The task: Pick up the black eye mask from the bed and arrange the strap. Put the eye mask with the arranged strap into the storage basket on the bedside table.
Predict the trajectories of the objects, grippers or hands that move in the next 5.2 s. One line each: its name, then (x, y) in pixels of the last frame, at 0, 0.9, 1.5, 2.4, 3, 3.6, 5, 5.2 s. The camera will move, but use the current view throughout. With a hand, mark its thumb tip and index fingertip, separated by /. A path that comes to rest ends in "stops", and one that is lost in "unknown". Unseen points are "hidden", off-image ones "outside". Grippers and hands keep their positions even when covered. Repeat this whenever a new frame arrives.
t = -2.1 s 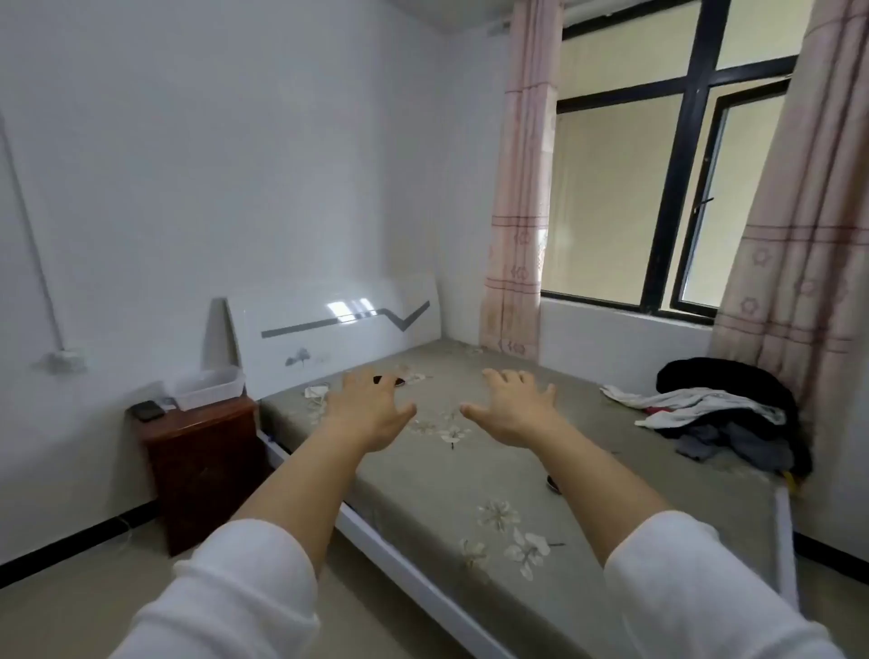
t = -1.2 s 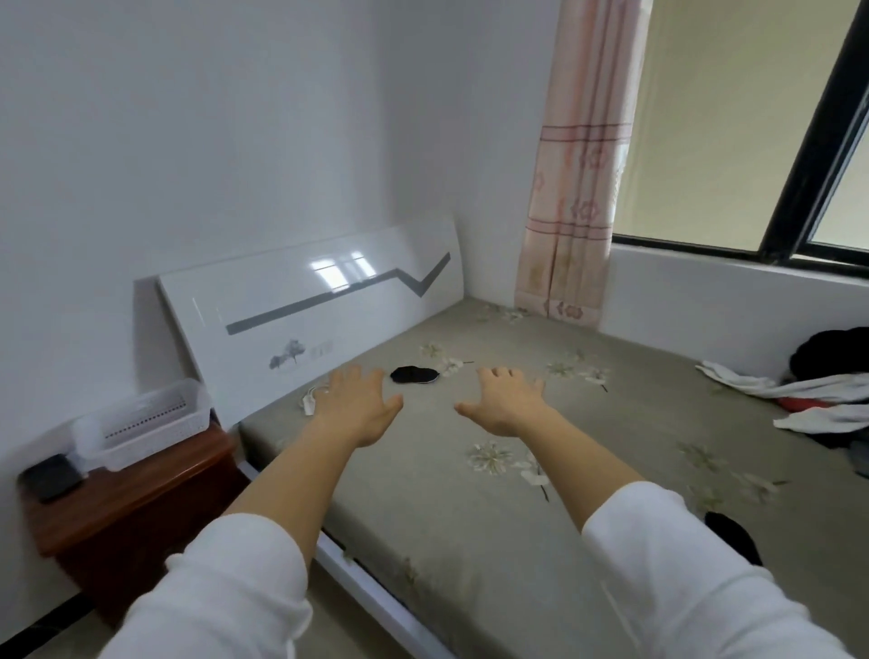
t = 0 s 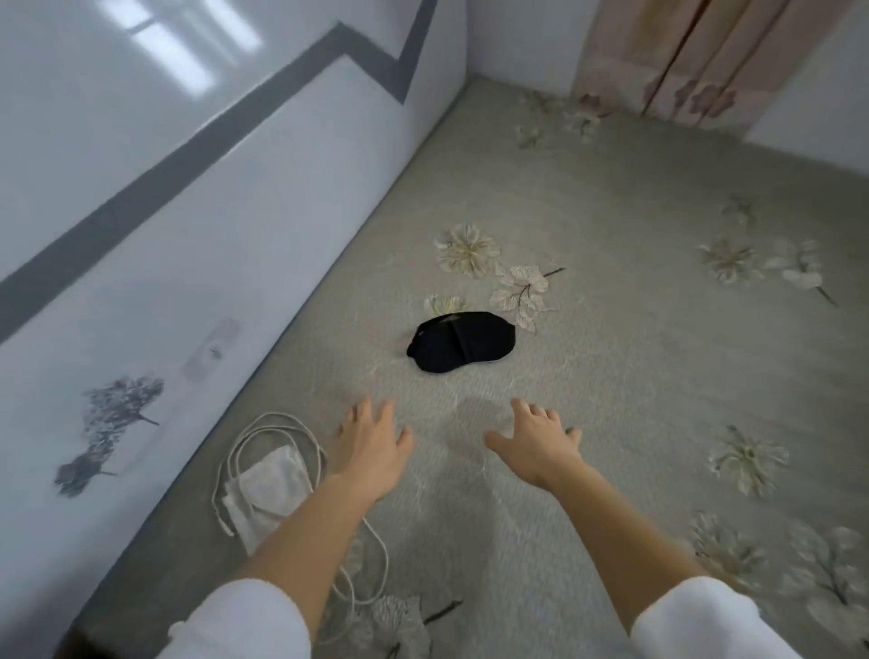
purple and black eye mask: (462, 341) (460, 338) (491, 460) outside hidden hidden hidden hidden
left hand: (406, 422)/(389, 398) (414, 400)/(401, 377) (438, 474)/(452, 460) outside/(411, 645) outside/(52, 639) outside unknown
right hand: (487, 426)/(515, 394) (492, 343)/(490, 339) (566, 425)/(546, 391) outside unknown

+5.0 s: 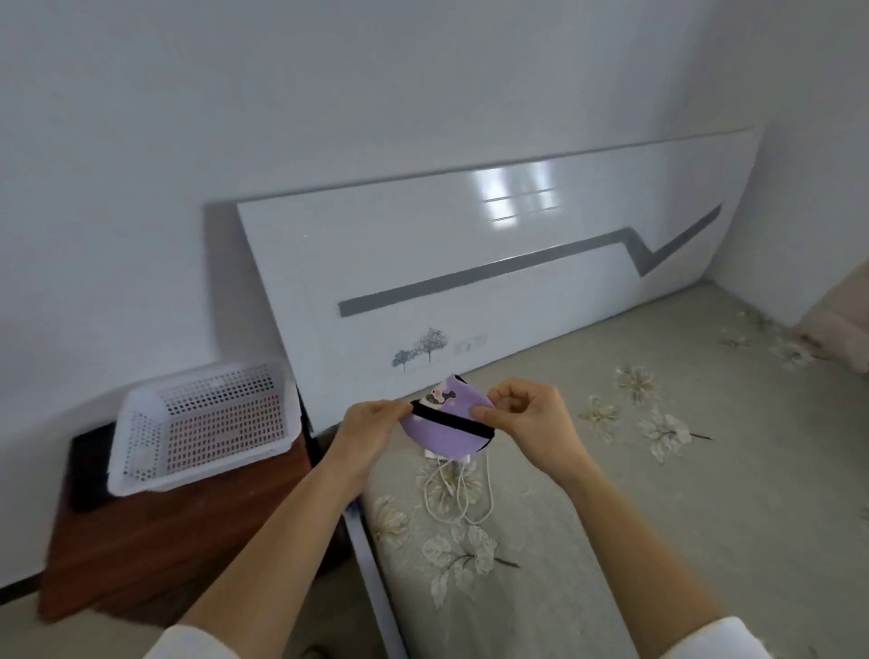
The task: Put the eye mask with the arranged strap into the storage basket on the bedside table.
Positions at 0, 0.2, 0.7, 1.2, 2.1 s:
purple and black eye mask: (447, 420) (346, 417) (149, 409) (153, 430) (133, 440)
left hand: (409, 405)/(420, 416) (332, 411)/(333, 417) (151, 426)/(155, 421) (116, 457)/(115, 445) (301, 552)/(313, 521)
right hand: (473, 413)/(487, 418) (377, 400)/(380, 398) (192, 410)/(198, 404) (199, 438)/(189, 433) (347, 575)/(378, 557)

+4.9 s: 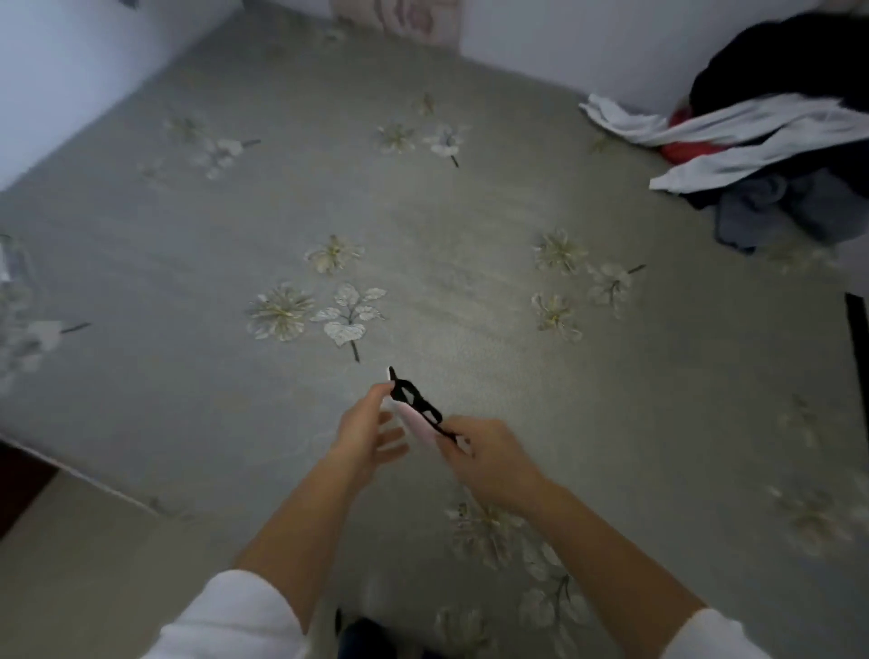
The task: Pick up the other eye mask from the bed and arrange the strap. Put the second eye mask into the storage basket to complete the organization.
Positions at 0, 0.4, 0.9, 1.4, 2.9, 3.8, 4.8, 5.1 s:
pink and black eye mask: (418, 412) (226, 471) (27, 511) outside outside outside outside outside
left hand: (395, 386)/(395, 398) (174, 495)/(203, 459) outside outside outside outside outside outside
right hand: (438, 430)/(435, 451) (230, 450)/(228, 433) outside outside outside outside outside outside

